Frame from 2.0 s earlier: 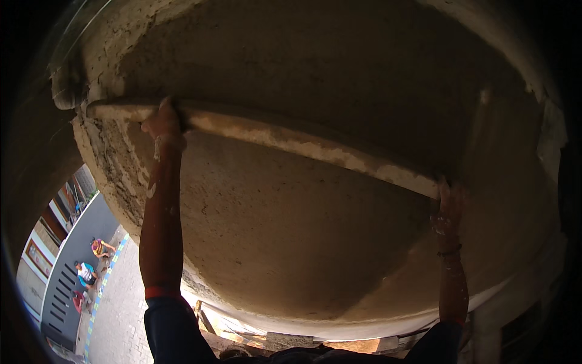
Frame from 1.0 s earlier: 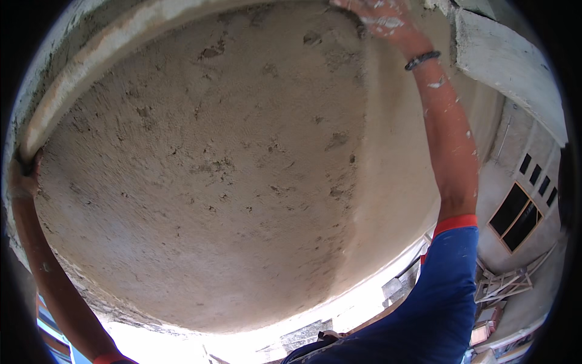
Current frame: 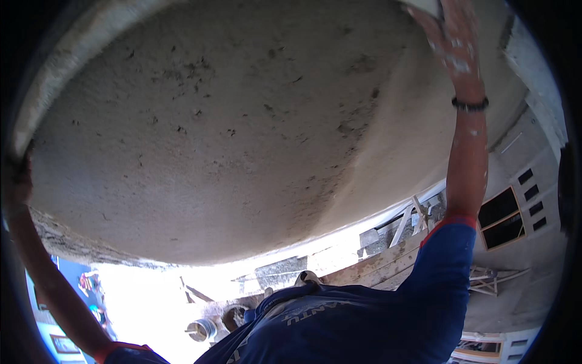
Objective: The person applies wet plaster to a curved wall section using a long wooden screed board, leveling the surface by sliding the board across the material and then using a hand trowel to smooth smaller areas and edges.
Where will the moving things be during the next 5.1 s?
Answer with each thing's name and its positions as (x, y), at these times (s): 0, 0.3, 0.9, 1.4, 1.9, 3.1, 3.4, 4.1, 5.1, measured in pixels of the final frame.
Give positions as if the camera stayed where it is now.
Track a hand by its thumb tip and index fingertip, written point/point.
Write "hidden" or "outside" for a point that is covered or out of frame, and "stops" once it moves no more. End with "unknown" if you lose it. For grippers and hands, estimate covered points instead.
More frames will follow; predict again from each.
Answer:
long wooden screed board: (82, 41) (239, 194) (180, 180) (189, 182) (228, 251) (258, 256) (269, 258) (265, 258) (269, 254)
right hand: (419, 15)/outside (370, 166)/(367, 153) (374, 130)/(382, 109) (380, 140)/(388, 118) (319, 220)/(321, 214) (319, 237)/(314, 236) (316, 241)/(312, 240) (317, 241)/(314, 240) (310, 242)/(306, 240)

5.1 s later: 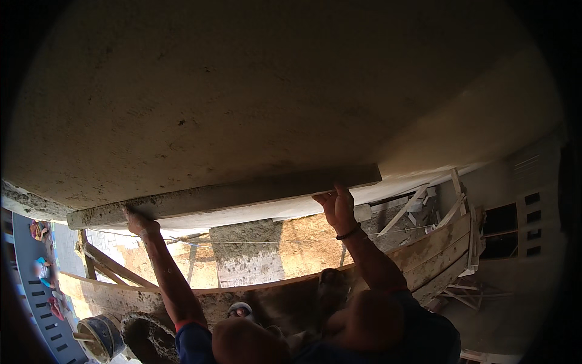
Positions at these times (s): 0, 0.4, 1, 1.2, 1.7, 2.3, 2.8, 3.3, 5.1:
long wooden screed board: (232, 195) (229, 195) (226, 202) (227, 184) (135, 68) (106, 145) (102, 121) (103, 105) hidden
left hand: (128, 204)/(127, 202) (109, 202)/(116, 199) (130, 210)/(136, 203) (100, 199)/(104, 188) unknown
right hand: (339, 182)/(330, 176) (331, 184)/(322, 179) (319, 192)/(312, 188) (338, 180)/(333, 173) (459, 100)/(433, 78) (397, 154)/(406, 132) (393, 155)/(401, 135) (406, 139)/(411, 113) (475, 51)/(506, 30)

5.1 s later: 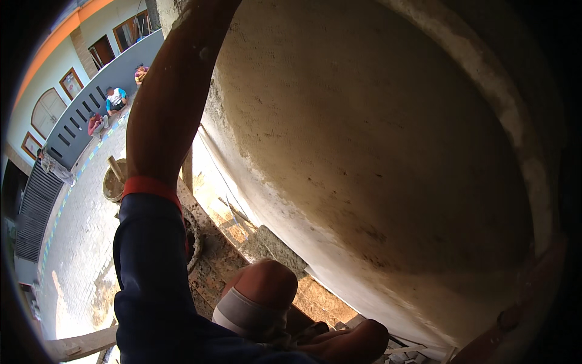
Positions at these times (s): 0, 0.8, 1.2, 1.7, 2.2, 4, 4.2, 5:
long wooden screed board: (482, 68) (307, 195) (306, 216) (323, 198) (377, 50) hidden hidden hidden
left hand: outside (275, 158)/(263, 158) (274, 184)/(269, 184) (283, 157)/(277, 155) outside/(280, 0) unknown
right hand: (522, 249)/(551, 243) (404, 288)/(412, 279) (378, 290)/(384, 280) (406, 294)/(416, 286) (490, 275)/(500, 269) unknown

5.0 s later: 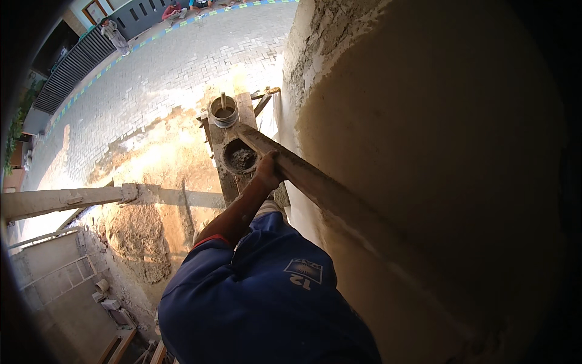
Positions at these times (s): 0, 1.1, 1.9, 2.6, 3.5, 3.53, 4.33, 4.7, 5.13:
long wooden screed board: (341, 202) (237, 139) (200, 150) (160, 159) (199, 174) (200, 176) (158, 166) (148, 158) (161, 147)
wooden-handled metal trowel: (224, 103) (224, 103) (224, 103) (224, 103) (224, 103) (224, 103) (242, 111) (237, 123) (162, 113)
left hand: (277, 151)/(286, 152) (231, 139)/(211, 124) (206, 149)/(165, 146) (165, 164)/(161, 162) (120, 213)/(108, 202) (120, 216)/(108, 204) (130, 192)/(110, 190) (147, 171)/(134, 170) (174, 156)/(155, 150)
right hand: (481, 335)/(494, 328) (238, 129)/(224, 107) (315, 218)/(316, 208) (313, 190)/(311, 185) (226, 102)/(223, 92) (226, 103)/(223, 92) (253, 111)/(252, 110) (259, 146)/(256, 139) (216, 163)/(195, 123)

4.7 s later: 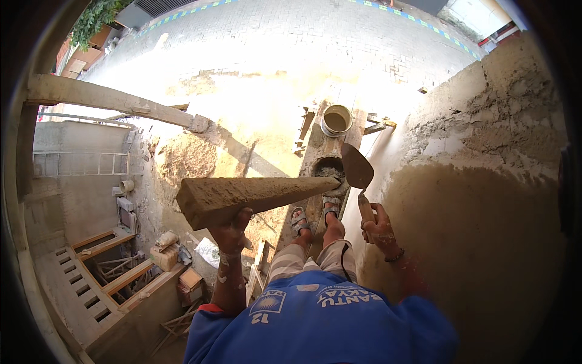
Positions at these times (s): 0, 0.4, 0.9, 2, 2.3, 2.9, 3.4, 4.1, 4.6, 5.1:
long wooden screed board: (255, 194) (279, 188) (276, 221) (302, 155) (301, 190) (303, 176) (297, 206) (329, 161) (317, 152) (440, 199)
wooden-handled metal trowel: (360, 182) (322, 228) (336, 219) (350, 186) (359, 192) (362, 206) (311, 243) (335, 186) (339, 178) (369, 196)
left hand: (247, 211)/(230, 199) (289, 216)/(270, 198) (274, 251)/(270, 237) (244, 213)/(225, 156) (329, 220)/(306, 158) (313, 210)/(302, 154) (294, 231)/(280, 213) (187, 240)/(178, 202) (221, 206)/(217, 167) (131, 358)/(126, 115)
right hand: (367, 224)/(367, 209) (348, 311)/(360, 285) (343, 264)/(346, 241) (348, 206)/(351, 197) (356, 218)/(363, 207) (349, 250)/(360, 229) (323, 299)/(330, 273) (332, 201)/(333, 194) (341, 208)/(346, 195) (360, 220)/(365, 212)

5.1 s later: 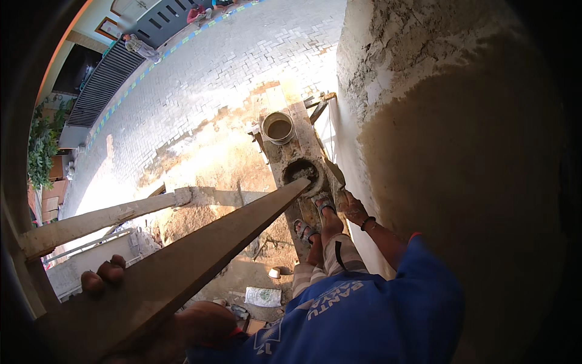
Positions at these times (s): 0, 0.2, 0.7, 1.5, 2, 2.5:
long wooden screed board: (200, 255) (174, 268) (312, 73) (407, 45) (371, 77) (366, 83)
wooden-handled metal trowel: (337, 179) (363, 196) (380, 222) (393, 252) (371, 218) (319, 187)
right hand: (343, 206)/(343, 196) (359, 219)/(363, 211) (371, 242)/(372, 237) (379, 262)/(380, 258) (374, 238)/(376, 235) (337, 205)/(334, 198)

